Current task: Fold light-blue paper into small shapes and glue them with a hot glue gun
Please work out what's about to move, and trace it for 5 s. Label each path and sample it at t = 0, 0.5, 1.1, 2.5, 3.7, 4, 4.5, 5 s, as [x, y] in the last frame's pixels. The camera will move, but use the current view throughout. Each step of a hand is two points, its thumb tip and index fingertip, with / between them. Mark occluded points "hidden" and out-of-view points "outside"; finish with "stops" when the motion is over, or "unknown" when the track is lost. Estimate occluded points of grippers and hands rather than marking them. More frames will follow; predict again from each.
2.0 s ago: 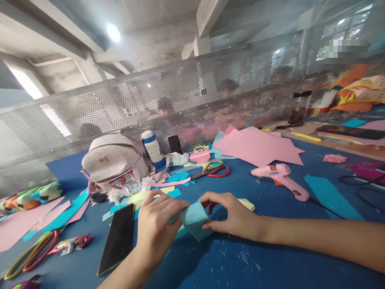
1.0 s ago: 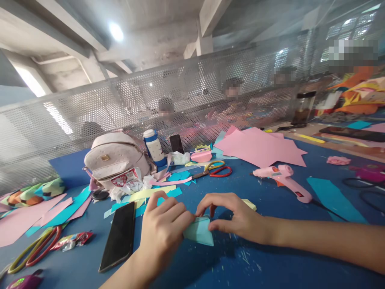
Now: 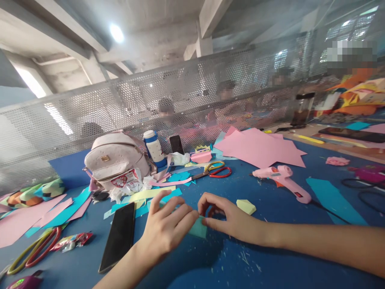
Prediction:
light-blue folded paper: [197, 227] [189, 218] [190, 207] [201, 216] [201, 212] [196, 199] [178, 192] [179, 189]
left hand: [191, 213]/[197, 215] [186, 216]/[188, 222] [195, 210]/[201, 217] [204, 237]/[209, 225] [203, 233]/[206, 229] [202, 220]/[204, 210] [194, 203]/[184, 216] [194, 203]/[190, 212]
right hand: [202, 221]/[202, 216] [202, 227]/[205, 220] [201, 225]/[206, 220] [196, 216]/[194, 218] [207, 203]/[201, 196] [203, 194]/[200, 189] [198, 210]/[191, 203] [198, 205]/[193, 202]

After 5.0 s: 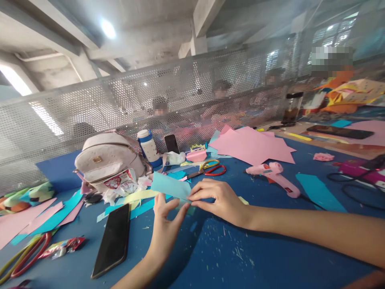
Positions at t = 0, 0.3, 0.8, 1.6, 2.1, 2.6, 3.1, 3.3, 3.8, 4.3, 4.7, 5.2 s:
light-blue folded paper: [173, 189] [173, 185] [176, 184] [182, 187] [185, 195] [186, 192] [186, 193] [187, 194] [189, 194] [189, 193] [191, 185] [195, 191]
left hand: [188, 202]/[185, 211] [183, 203]/[187, 208] [183, 204]/[185, 195] [188, 204]/[189, 203] [190, 208]/[191, 210] [189, 208]/[193, 212] [189, 208]/[191, 210] [191, 211]/[191, 213] [192, 211]/[190, 211] [193, 208]/[188, 186] [187, 201]/[178, 179] [182, 202]/[183, 187]
right hand: [193, 203]/[188, 201] [192, 200]/[187, 196] [193, 198]/[188, 194] [192, 200]/[191, 200] [193, 206]/[192, 204] [193, 210]/[193, 207] [192, 209]/[192, 207] [193, 212]/[193, 211] [193, 213]/[193, 216] [190, 207]/[193, 211] [190, 200]/[190, 199] [192, 196]/[193, 202]

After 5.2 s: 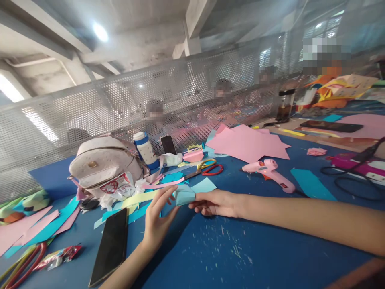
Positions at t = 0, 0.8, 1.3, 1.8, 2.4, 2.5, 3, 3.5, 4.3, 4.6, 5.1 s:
light-blue folded paper: [191, 192] [194, 193] [194, 196] [188, 200] [190, 201] [189, 200] [186, 196] [187, 192] [189, 192] [188, 199] [186, 197]
left hand: [179, 203]/[179, 188] [187, 205]/[185, 194] [188, 212]/[197, 204] [194, 220]/[190, 221] [189, 217]/[192, 220] [188, 216]/[194, 219] [186, 212]/[192, 217] [188, 212]/[195, 215] [185, 204]/[183, 187] [185, 208]/[191, 196] [182, 209]/[189, 202]
right hand: [188, 197]/[190, 203] [192, 206]/[195, 215] [198, 216]/[204, 218] [190, 207]/[203, 214] [200, 201]/[193, 193] [198, 200]/[193, 192] [197, 207]/[193, 210] [195, 207]/[193, 204] [190, 199]/[195, 200] [189, 205]/[191, 204] [190, 205]/[193, 204]

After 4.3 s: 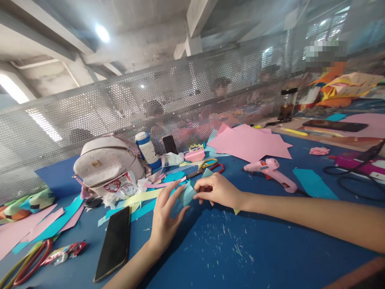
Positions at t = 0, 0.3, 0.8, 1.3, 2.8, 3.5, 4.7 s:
light-blue folded paper: [191, 191] [189, 198] [187, 196] [187, 196] [187, 198] [188, 212] [186, 222]
left hand: [186, 203]/[185, 186] [187, 206]/[193, 195] [184, 207]/[190, 201] [183, 207]/[184, 209] [183, 208]/[188, 190] [186, 206]/[186, 192] [191, 219]/[171, 168]
right hand: [192, 198]/[197, 198] [190, 203]/[193, 202] [192, 204]/[195, 203] [192, 203]/[193, 202] [193, 202]/[191, 200] [200, 208]/[197, 215] [200, 212]/[196, 221]

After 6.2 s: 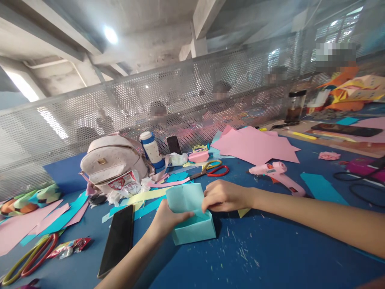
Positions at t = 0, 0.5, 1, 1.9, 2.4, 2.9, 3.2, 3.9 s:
light-blue folded paper: [191, 214] [191, 214] [189, 214] [189, 212] [186, 208] [186, 212] [190, 194] [191, 202]
left hand: [195, 212]/[189, 203] [194, 211]/[189, 204] [191, 210]/[187, 205] [191, 206]/[187, 202] [187, 201]/[184, 195] [182, 197]/[187, 198] [165, 186]/[171, 179] [190, 214]/[193, 196]
right hand: [206, 207]/[204, 214] [206, 208]/[203, 214] [208, 207]/[198, 216] [207, 208]/[203, 214] [207, 201]/[198, 206] [206, 212]/[203, 211] [201, 199]/[201, 200] [202, 206]/[193, 200]

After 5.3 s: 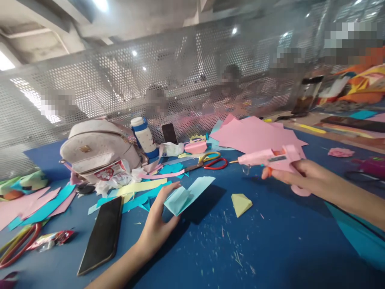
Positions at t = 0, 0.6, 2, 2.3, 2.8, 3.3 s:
light-blue folded paper: [187, 196] [188, 196] [181, 192] [186, 196] [177, 205] [183, 216]
pink hot glue gun: [278, 162] [214, 195] [258, 167] stops
left hand: [177, 210]/[178, 186] [179, 212]/[179, 189] [171, 206]/[171, 184] [174, 211]/[176, 187] [174, 212]/[169, 185] [169, 217]/[168, 189]
right hand: [268, 169]/[265, 176] [218, 208]/[223, 224] unknown

